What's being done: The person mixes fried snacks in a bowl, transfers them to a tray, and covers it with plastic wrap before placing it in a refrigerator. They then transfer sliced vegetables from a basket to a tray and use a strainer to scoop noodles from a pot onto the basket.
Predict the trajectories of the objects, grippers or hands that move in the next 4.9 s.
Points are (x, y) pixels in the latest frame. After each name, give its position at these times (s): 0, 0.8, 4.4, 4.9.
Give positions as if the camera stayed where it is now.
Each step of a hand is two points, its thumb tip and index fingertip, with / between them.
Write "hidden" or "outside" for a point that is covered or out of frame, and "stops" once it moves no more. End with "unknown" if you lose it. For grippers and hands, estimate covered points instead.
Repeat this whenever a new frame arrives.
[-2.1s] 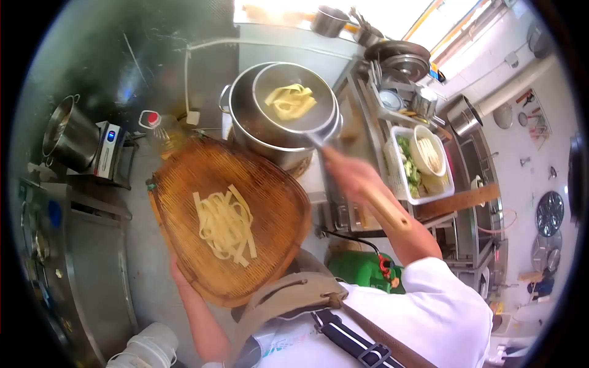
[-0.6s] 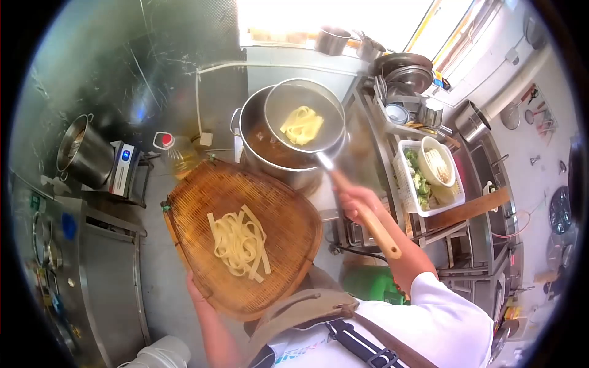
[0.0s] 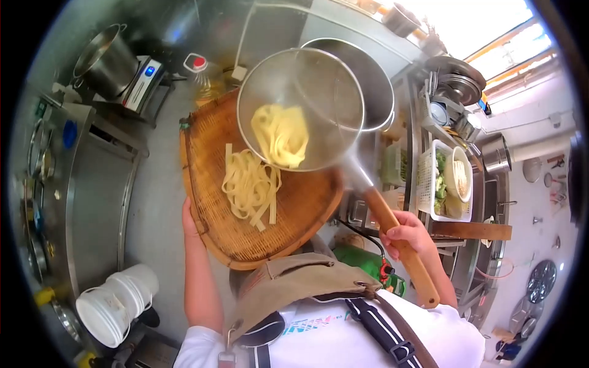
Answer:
woven bamboo basket: (258, 184) (258, 185) (254, 170) (259, 176)
mesh strainer with wooden handle: (308, 120) (317, 125) (363, 65) (378, 87)
few flat noodle strands: hidden hidden (357, 58) (378, 81)
right hand: (391, 234)/(377, 222) (404, 231)/(388, 223) (399, 131)/(394, 137) (405, 146)/(394, 148)

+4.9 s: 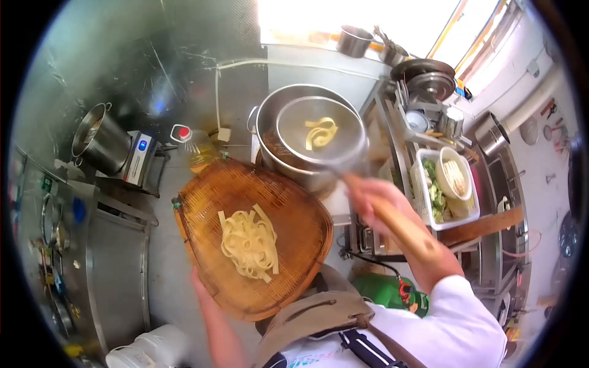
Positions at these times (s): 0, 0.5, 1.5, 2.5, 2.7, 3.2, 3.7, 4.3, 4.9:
woven bamboo basket: (253, 236) (258, 244) (251, 237) (257, 248) (256, 249) (257, 239) (253, 236) (249, 230) (248, 229)
mesh strainer with wooden handle: (322, 138) (331, 129) (321, 118) (266, 193) (278, 188) (330, 111) (295, 145) (306, 118) (302, 132)
left hand: (191, 265)/(203, 255) (200, 274)/(212, 265) (196, 267)/(208, 256) (201, 270)/(213, 262) (200, 271)/(213, 261) (200, 267)/(211, 256) (198, 267)/(208, 257) (194, 263)/(204, 254) (194, 260)/(202, 255)
right hand: (362, 186)/(353, 191) (382, 196)/(365, 199) (353, 200)/(342, 194) (349, 285)/(345, 274) (365, 279)/(356, 269) (381, 178)/(378, 176) (349, 172)/(349, 160) (365, 146)/(368, 143) (347, 153)/(350, 158)

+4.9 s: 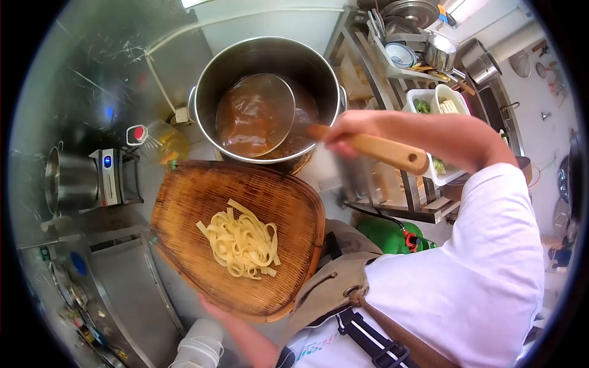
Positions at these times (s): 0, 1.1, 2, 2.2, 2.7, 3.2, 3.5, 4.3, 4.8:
woven bamboo basket: (237, 237) (237, 239) (256, 233) (252, 234) (249, 236) (252, 244) (257, 239) (272, 267) (313, 342)
mesh strainer with wooden handle: (262, 117) (287, 104) (261, 92) (279, 121) (257, 127) (265, 110) (277, 123) stops
pile of flat noodles: (240, 241) (241, 243) (256, 244) (252, 245) (252, 245) (253, 252) (258, 247) (276, 264) (319, 337)
left hand: (198, 294)/(203, 280) (201, 295)/(205, 280) (216, 296)/(221, 285) (210, 298)/(214, 285) (206, 295)/(211, 282) (217, 305)/(219, 292) (220, 299)/(225, 288) (257, 303)/(260, 289) (324, 363)/(324, 355)
right hand: (327, 139)/(332, 146) (320, 141)/(319, 152) (338, 30)/(330, 29) (328, 43)/(330, 38) (329, 142)/(338, 146) (358, 163)/(354, 176) (336, 178)/(329, 184) (310, 181)/(299, 184) (326, 304)/(311, 299)

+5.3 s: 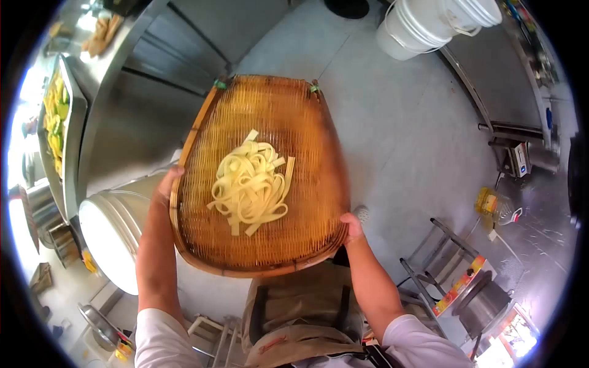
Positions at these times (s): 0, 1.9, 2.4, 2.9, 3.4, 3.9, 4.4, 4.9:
woven bamboo basket: (258, 177) (217, 85) (217, 85) (217, 85) (217, 85) (234, 136) (233, 131) (235, 137)
pile of flat noodles: (251, 185) (210, 110) (210, 110) (210, 110) (210, 110) (210, 110) (223, 130) (236, 130)
metal tongs with yellow tips: hidden hidden hidden hidden hidden hidden (247, 128) (271, 122)
left hand: (184, 170)/(195, 167) (154, 137)/(154, 140) (299, 4)/(292, 13) (331, 18)/(328, 30) (286, 163)/(295, 175) (253, 203)/(246, 211) (216, 206)/(220, 209) (224, 212)/(228, 216)
right hand: (342, 218)/(327, 209) (300, 122)/(305, 133) outside unknown

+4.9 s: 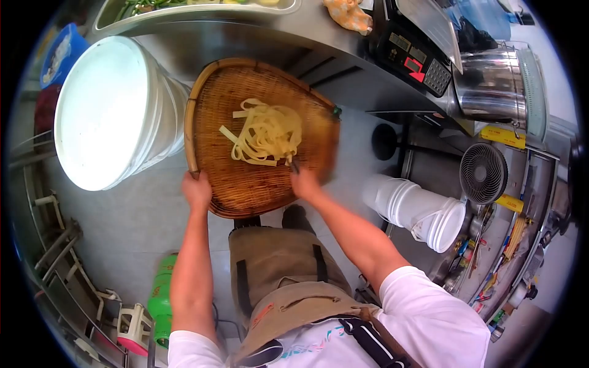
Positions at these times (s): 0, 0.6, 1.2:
metal tongs with yellow tips: (290, 158) (275, 166) (273, 167)
left hand: (202, 171)/(198, 175) (208, 167)/(203, 171) (208, 221)/(197, 221)
right hand: (289, 174)/(295, 173) (279, 178)/(287, 170) (286, 187)/(291, 179)

